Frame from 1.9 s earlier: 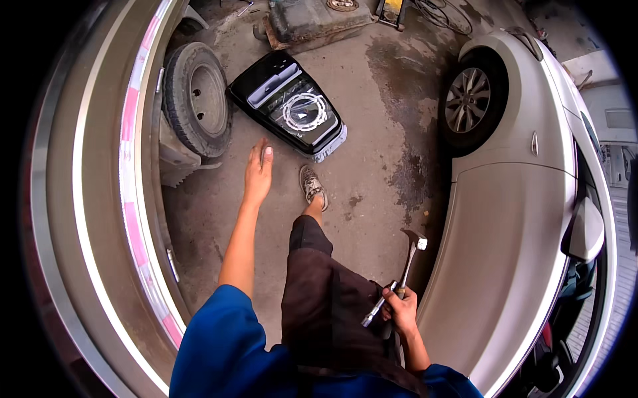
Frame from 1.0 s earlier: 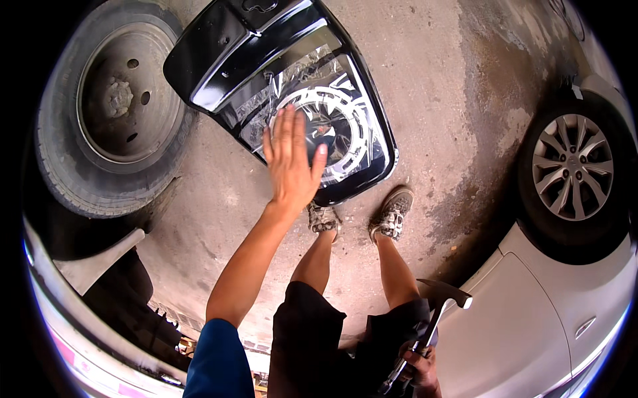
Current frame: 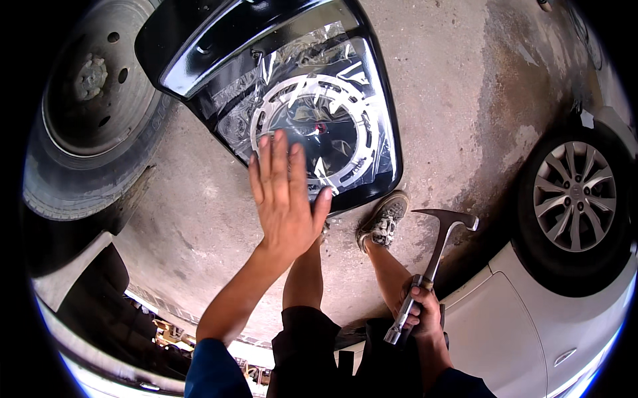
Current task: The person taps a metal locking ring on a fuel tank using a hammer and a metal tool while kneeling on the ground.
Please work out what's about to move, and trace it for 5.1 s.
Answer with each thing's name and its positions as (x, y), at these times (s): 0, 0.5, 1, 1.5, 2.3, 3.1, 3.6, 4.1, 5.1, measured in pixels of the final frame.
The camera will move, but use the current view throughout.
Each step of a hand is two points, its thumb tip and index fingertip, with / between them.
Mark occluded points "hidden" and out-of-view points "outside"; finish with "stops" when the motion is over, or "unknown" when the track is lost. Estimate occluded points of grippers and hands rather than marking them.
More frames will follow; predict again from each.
claw hammer: (431, 269) (418, 279) (412, 281) (423, 324) (630, 234) hidden hidden hidden hidden
chrome socket extension bar: (402, 313) (391, 314) (383, 314) (384, 360) (612, 228) hidden hidden hidden hidden
left hand: (330, 187)/(298, 141) (357, 210)/(367, 172) (286, 114)/(264, 81) (275, 299)/(275, 292) (614, 242)/(609, 235) unknown
right hand: (414, 288)/(411, 295) (405, 290)/(404, 298) (400, 288)/(395, 298) (402, 339)/(400, 345) unknown

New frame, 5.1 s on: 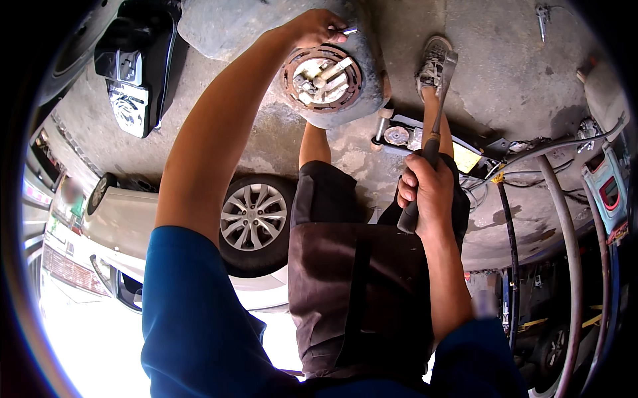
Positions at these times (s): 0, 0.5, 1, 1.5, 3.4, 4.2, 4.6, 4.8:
claw hammer: (433, 139) (373, 78) (365, 78) (454, 90) (409, 87) (522, 127) (420, 78) (378, 77)
right hand: (411, 157)/(412, 163) (349, 96)/(353, 103) (345, 101)/(348, 106) (422, 82)/(416, 93) (383, 105)/(385, 108) (487, 96)/(476, 101) (389, 99)/(391, 106) (356, 101)/(360, 106)

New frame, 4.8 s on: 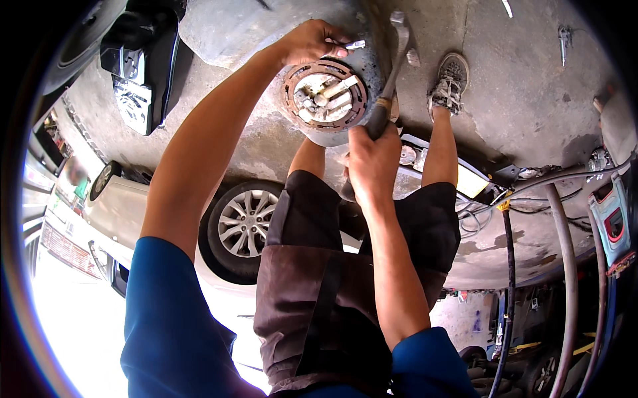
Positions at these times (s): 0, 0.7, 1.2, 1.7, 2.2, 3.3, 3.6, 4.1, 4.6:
claw hammer: (385, 99) (448, 141) (411, 108) (412, 113) (423, 133) (390, 95) (389, 96) (386, 94) (453, 102)
chrome socket extension bar: (345, 46) (349, 45) (342, 46) (338, 41) (273, 96) (287, 98) (284, 100) (278, 110) (321, 117)
rusty metal locking ring: (324, 95) (324, 95) (324, 95) (324, 95) (324, 95) (332, 94) (329, 94) (324, 99) (380, 101)
left hand: (349, 54)/(352, 42) (345, 54)/(349, 44) (346, 54)/(349, 41) (349, 45)/(352, 33) (282, 94)/(275, 96) (299, 99)/(294, 100) (297, 100)/(293, 102) (293, 108)/(291, 107) (343, 120)/(336, 110)
right hand: (359, 125)/(363, 131) (432, 132)/(428, 138) (381, 130)/(383, 137) (385, 136)/(387, 143) (395, 147)/(398, 150) (368, 109)/(379, 103) (367, 109)/(377, 106) (368, 109)/(377, 108) (431, 113)/(434, 114)

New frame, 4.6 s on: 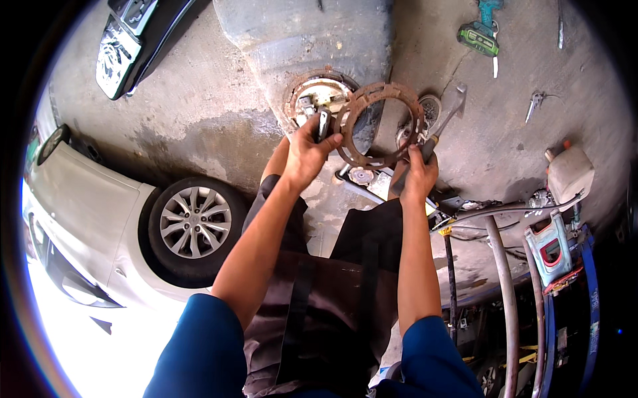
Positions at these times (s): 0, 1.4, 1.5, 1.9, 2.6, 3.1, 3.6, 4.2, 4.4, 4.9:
claw hammer: (434, 139) (508, 142) (511, 133) (497, 89) (445, 126) (454, 146) (490, 153) (497, 162) (498, 171) (498, 171)
chrome socket extension bar: (323, 126) (427, 207) (418, 216) (418, 202) (464, 188) (526, 186) (535, 166) (541, 177) (535, 186) (523, 186)
rusty metal locking ring: (381, 125) (448, 179) (431, 189) (416, 184) (461, 182) (514, 177) (523, 158) (538, 173) (533, 187) (465, 203)
left hand: (345, 135)/(338, 123) (426, 190)/(427, 185) (418, 202)/(417, 197) (412, 191)/(416, 189) (467, 184)/(464, 182) (521, 182)/(522, 181) (531, 163)/(532, 161) (538, 176)/(540, 175) (536, 185)/(535, 189) (522, 185)/(518, 188)
right hand: (413, 145)/(414, 145) (503, 181)/(504, 173) (509, 176)/(510, 171) (509, 107)/(517, 105) (461, 132)/(463, 122) (466, 145)/(461, 136) (501, 148)/(484, 144) (507, 156)/(495, 152) (518, 186)/(517, 173) (469, 200)/(465, 196)

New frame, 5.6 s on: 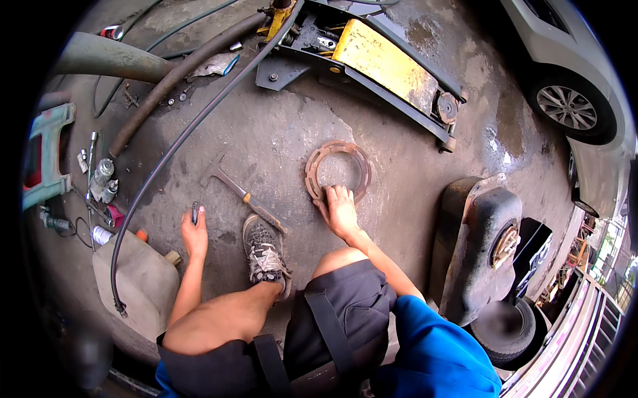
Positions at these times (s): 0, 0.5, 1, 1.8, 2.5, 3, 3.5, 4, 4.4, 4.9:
chrome socket extension bar: (195, 214) (184, 236) (188, 225) (194, 224) (200, 216) (198, 218) (198, 219) (226, 226) (236, 227) (230, 234)
rusty metal locking ring: (338, 174) (430, 155) (348, 166) (333, 166) (331, 164) (388, 154) (330, 156) (336, 170) (304, 195) (293, 203)
left hand: (200, 208)/(196, 213) (190, 227)/(188, 235) (195, 217)/(196, 226) (200, 216)/(203, 223) (203, 213)/(207, 221) (204, 214)/(208, 222) (205, 212)/(209, 220) (229, 206)/(238, 206) (241, 218)/(257, 199) (243, 225)/(247, 208)
right hand: (320, 200)/(329, 183) (375, 189)/(407, 165) (334, 174)/(340, 170) (316, 196)/(327, 179) (315, 205)/(331, 175) (420, 143)/(401, 145) (311, 200)/(325, 173) (378, 166)/(359, 164) (366, 177)/(337, 182) (358, 181)/(325, 188)

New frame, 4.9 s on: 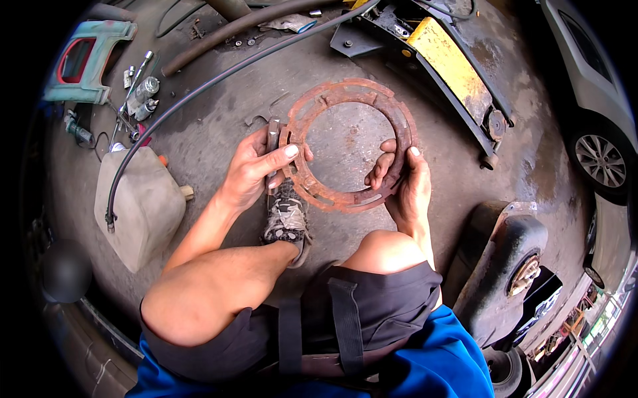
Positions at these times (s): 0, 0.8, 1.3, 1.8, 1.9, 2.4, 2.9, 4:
claw hammer: (257, 121) (314, 143) (427, 192) (407, 188) (409, 190) (412, 198) (402, 193) (410, 168)
chrome socket extension bar: (272, 154) (216, 161) (324, 122) (347, 123) (345, 124) (341, 123) (360, 121) (376, 126)
rusty metal locking ring: (349, 145) (259, 146) (354, 147) (365, 151) (364, 151) (364, 150) (368, 152) (372, 157)
left hand: (293, 145)/(300, 136) (222, 142)/(228, 144) (331, 129)/(326, 129) (351, 135)/(338, 133) (350, 136)/(336, 135) (349, 134)/(334, 130) (359, 133)/(348, 121) (371, 135)/(365, 125)
right hand: (415, 146)/(382, 145) (313, 152)/(327, 151) (409, 192)/(403, 198) (397, 190)/(397, 201) (399, 191)/(398, 202) (401, 196)/(399, 207) (394, 193)/(394, 202) (402, 172)/(403, 182)

